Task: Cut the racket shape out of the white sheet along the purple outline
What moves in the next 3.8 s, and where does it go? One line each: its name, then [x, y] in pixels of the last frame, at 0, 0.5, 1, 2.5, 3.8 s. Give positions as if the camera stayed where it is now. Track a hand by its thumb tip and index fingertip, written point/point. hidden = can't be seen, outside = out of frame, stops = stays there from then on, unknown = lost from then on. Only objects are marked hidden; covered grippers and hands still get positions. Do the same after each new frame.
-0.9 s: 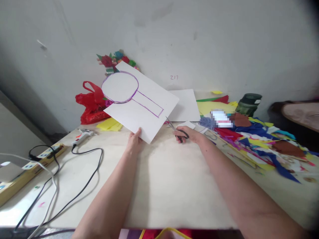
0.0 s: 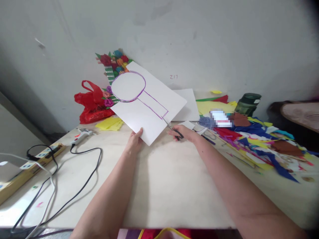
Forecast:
white sheet with purple racket outline: [146, 102] [145, 104] [146, 104] [148, 108] [146, 110]
right hand: [168, 134]/[174, 135] [168, 135]/[173, 133] [169, 135]/[174, 133] [168, 134]/[174, 134] [174, 138]/[173, 136]

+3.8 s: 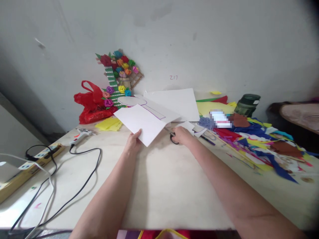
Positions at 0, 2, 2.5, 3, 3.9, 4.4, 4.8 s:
white sheet with purple racket outline: [146, 110] [138, 124] [135, 121] [133, 119] [145, 120] stops
black-handled scissors: [172, 135] hidden hidden [177, 140] stops
wide white sheet offcut: hidden [142, 153] [154, 176] [197, 98] [194, 111] [190, 115] [190, 116]
right hand: [173, 138]/[172, 137] [172, 131]/[170, 128] [175, 137]/[173, 136] [204, 117]/[206, 117] [204, 123]/[205, 121] [200, 126]/[202, 120] [181, 119]/[181, 124]

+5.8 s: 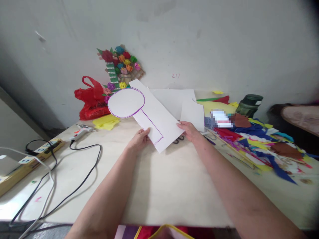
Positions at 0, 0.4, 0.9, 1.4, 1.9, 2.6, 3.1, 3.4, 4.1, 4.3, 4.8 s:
white sheet with purple racket outline: [144, 114] [132, 110] [131, 106] [125, 103] [129, 105] [133, 107] [138, 111] [134, 110] stops
black-handled scissors: [179, 139] [179, 139] [179, 139] [179, 139] [172, 135] [173, 120] [174, 121] [173, 121] [175, 125] stops
left hand: [150, 129]/[153, 131] [144, 124]/[148, 125] [146, 125]/[150, 127] [144, 125]/[144, 125] [143, 126]/[143, 127] [144, 126]/[144, 127] [144, 126]/[145, 126] [144, 125]/[145, 124] [146, 127]/[148, 125] stops
right hand: [177, 124]/[176, 124] [161, 132]/[160, 130] [160, 132]/[160, 130] [171, 127]/[169, 126] [178, 139]/[174, 135] [173, 118]/[173, 122] [170, 123]/[173, 122] [170, 122]/[173, 121] [173, 121]/[175, 122] [173, 122]/[174, 122] [172, 123]/[173, 124]

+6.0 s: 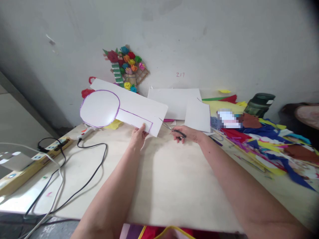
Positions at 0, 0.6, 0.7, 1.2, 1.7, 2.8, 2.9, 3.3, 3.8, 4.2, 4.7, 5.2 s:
white sheet with purple racket outline: [123, 110] [132, 111] [133, 111] [134, 112] [136, 112] [131, 114] [131, 113] [131, 110] stops
left hand: [145, 124]/[144, 123] [149, 126]/[149, 123] [148, 126]/[149, 124] [148, 126]/[148, 123] [151, 128]/[151, 126] stops
right hand: [172, 134]/[172, 136] [171, 139]/[171, 138] [170, 140]/[170, 139] [170, 140]/[169, 137] [170, 140]/[173, 142] [169, 139]/[173, 142] [170, 138]/[172, 142] [170, 138]/[170, 142] [169, 138]/[175, 141] [168, 139]/[174, 142] [166, 138]/[169, 139] [165, 139]/[168, 139]

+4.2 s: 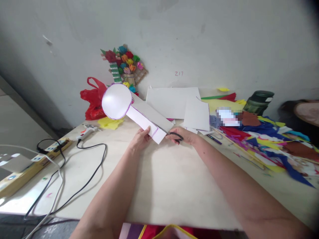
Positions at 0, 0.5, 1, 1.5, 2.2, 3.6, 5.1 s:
white sheet with purple racket outline: [129, 109] [127, 109] [128, 109] [126, 108] [129, 108] [128, 108] [120, 120]
black-handled scissors: [173, 135] [173, 135] [172, 135] [169, 135] [172, 135] [171, 134] [175, 123]
left hand: [150, 128]/[152, 125] [149, 127]/[151, 125] [149, 128]/[151, 126] [148, 126]/[149, 125] [150, 127]/[151, 125] [150, 127]/[151, 125] [142, 123]/[141, 123]
right hand: [167, 138]/[173, 141] [165, 137]/[168, 138] [164, 138]/[168, 138] [163, 140]/[167, 130] [164, 135]/[166, 132] [163, 135]/[166, 130] [172, 121]/[169, 123]

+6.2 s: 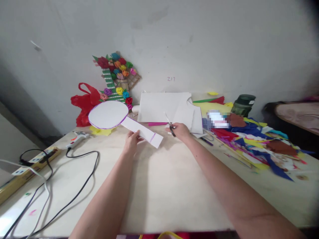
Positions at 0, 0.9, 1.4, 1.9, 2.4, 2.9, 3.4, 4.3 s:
white sheet with purple racket outline: [122, 120] [130, 118] [135, 117] [121, 120] [110, 131] [102, 136] [102, 137] [100, 141]
black-handled scissors: [170, 126] [161, 140] [165, 143] [165, 143] [165, 143] [161, 138] [165, 136] [157, 139]
left hand: [140, 131]/[139, 131] [141, 133]/[143, 128] [142, 130]/[147, 129] [137, 128]/[138, 128] [143, 131]/[144, 130] [139, 130]/[139, 129] [138, 130]/[140, 130] [135, 128]/[136, 127]
right hand: [166, 129]/[169, 129] [157, 136]/[154, 138] [156, 144]/[154, 144] [160, 132]/[160, 134] [166, 126]/[164, 131] [166, 141]/[165, 138] [169, 138]/[167, 133] [154, 134]/[155, 140]

